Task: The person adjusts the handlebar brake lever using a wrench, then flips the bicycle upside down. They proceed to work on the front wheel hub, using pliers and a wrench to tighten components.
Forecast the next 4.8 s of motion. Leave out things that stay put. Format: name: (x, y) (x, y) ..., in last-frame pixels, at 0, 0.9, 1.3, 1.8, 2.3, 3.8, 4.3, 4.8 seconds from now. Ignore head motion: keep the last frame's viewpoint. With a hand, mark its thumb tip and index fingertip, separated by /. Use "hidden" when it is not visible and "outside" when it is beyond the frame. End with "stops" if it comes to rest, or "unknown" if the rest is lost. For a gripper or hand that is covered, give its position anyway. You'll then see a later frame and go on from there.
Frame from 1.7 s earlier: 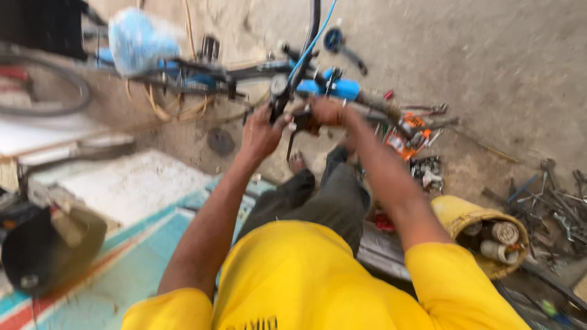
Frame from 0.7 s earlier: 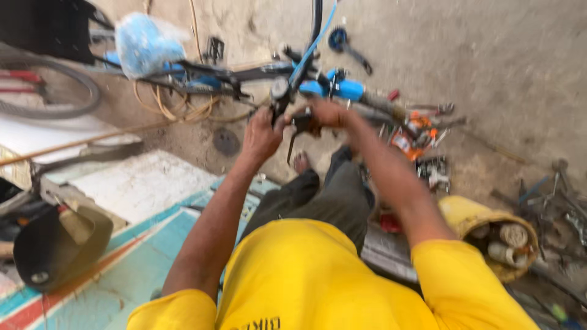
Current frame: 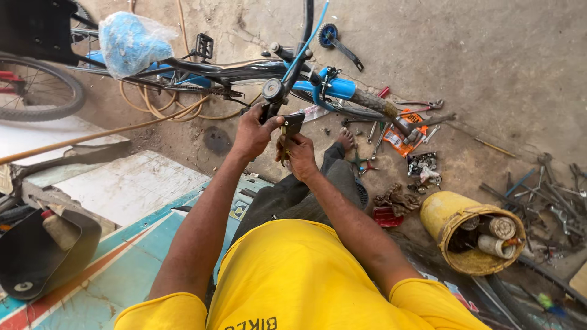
small silver wrench: (283, 148) (279, 141) (278, 138) (280, 140) (283, 143) (283, 144) (290, 139) (283, 142)
left hand: (283, 117)/(271, 116) (274, 103)/(268, 98) (276, 99)/(268, 110) (284, 115)/(269, 107) (282, 112)/(268, 112) (278, 114)/(265, 111) (277, 118)/(260, 109) (280, 114)/(268, 109)
right hand: (284, 135)/(281, 138) (294, 123)/(292, 125) (283, 130)/(278, 124) (306, 122)/(290, 119) (280, 134)/(277, 130) (282, 138)/(277, 134) (285, 131)/(281, 131) (282, 135)/(277, 136)

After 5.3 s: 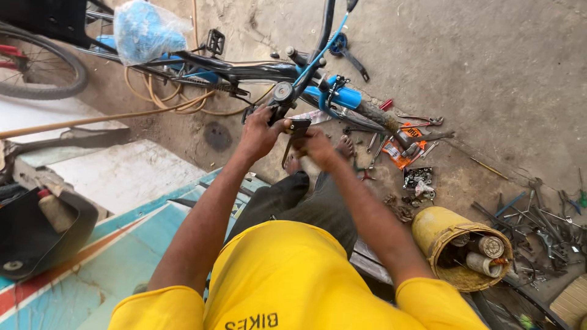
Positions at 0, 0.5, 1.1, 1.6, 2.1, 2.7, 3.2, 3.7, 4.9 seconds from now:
blue and black children's bicycle: (252, 72) (254, 75) (254, 72) (252, 73) (256, 70) (257, 74) (250, 69) (255, 68) (387, 152)
small silver wrench: (299, 145) (303, 143) (282, 147) (282, 147) (283, 147) (281, 150) (292, 128) (317, 137) (373, 142)
left hand: (289, 124)/(277, 119) (288, 127)/(279, 119) (284, 126)/(276, 121) (285, 127)/(275, 117) (271, 125)/(271, 115) (284, 129)/(272, 124) (271, 123)/(262, 117) (292, 117)/(288, 117) (305, 127)/(314, 137)
right hand: (295, 144)/(289, 138) (294, 138)/(291, 137) (279, 139)/(275, 136) (294, 147)/(288, 146) (283, 143)/(281, 142) (282, 152)/(279, 149) (293, 134)/(275, 138) (317, 138)/(312, 136) (371, 149)/(368, 144)

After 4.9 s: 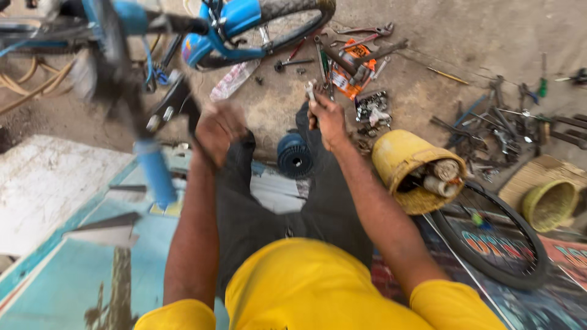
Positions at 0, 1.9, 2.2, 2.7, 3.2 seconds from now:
small silver wrench: (311, 93) hidden hidden (402, 145) hidden
left hand: (212, 106)/(230, 115) (305, 94)/(305, 86) (342, 117)/(345, 110) (387, 129)/(389, 124) (321, 87)/(324, 83)
right hand: (311, 103)/(306, 97) (326, 108)/(325, 101) (390, 128)/(388, 127) (401, 144)/(399, 143) (412, 87)/(411, 87)

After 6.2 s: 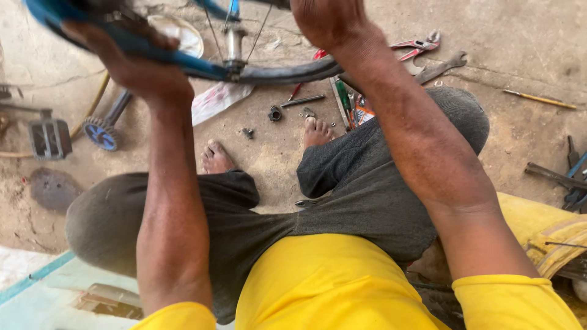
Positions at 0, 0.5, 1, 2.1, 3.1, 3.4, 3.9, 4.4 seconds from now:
blue and black children's bicycle: (174, 53) (174, 54) (155, 16) (191, 8) outside stops
small silver wrench: hidden hidden hidden outside (246, 15) outside (237, 30) (235, 65)
left hand: (93, 48)/(115, 11) (133, 46)/(174, 43) (180, 34)/(176, 26) (90, 88)/(130, 78) (200, 84)/(196, 79) (195, 78)/(191, 73) (191, 84)/(187, 78) (214, 94)/(211, 87)

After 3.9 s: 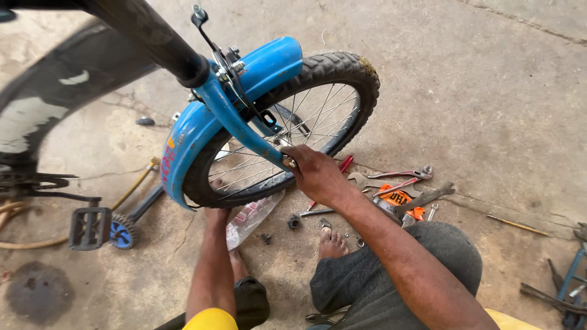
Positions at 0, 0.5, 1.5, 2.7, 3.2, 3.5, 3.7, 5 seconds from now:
small silver wrench: (288, 161) (283, 177) (286, 203) stops
small black brake pad with bolt: hidden (258, 206) (291, 180) (292, 183) (292, 181) (294, 179) (291, 183) (261, 108)
left hand: (220, 184)/(216, 179) (249, 200)/(246, 193) (295, 193)/(290, 184) (291, 190)/(286, 182) (290, 187)/(282, 177) (291, 188)/(288, 176) (295, 185)/(292, 171) (237, 118)/(259, 109)
right hand: (289, 162)/(285, 152) (285, 197)/(283, 183) (301, 177)/(297, 180) (301, 174)/(290, 182) (301, 175)/(287, 178) (305, 171)/(288, 181) (300, 173)/(285, 173) (277, 97)/(280, 103)

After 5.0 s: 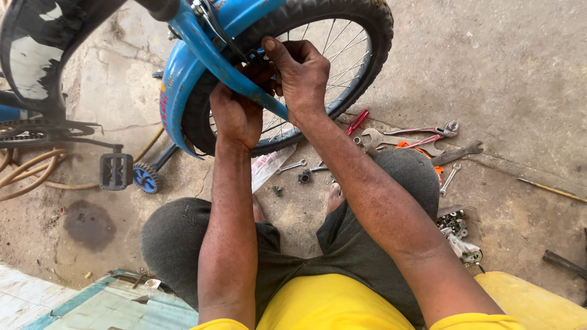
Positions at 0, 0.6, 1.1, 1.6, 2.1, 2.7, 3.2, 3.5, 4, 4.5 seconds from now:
left hand: (233, 70)/(255, 60) (233, 63)/(249, 58) (235, 66)/(250, 60) (238, 65)/(257, 59) (238, 63)/(252, 60) stops
right hand: (269, 44)/(277, 53) (266, 49)/(265, 50) (271, 46)/(272, 45) (279, 49)/(278, 56) (279, 60)/(273, 60) (274, 49)/(275, 55) (272, 51)/(271, 57) (272, 51)/(269, 59) (270, 54)/(267, 61) (273, 51)/(267, 55)

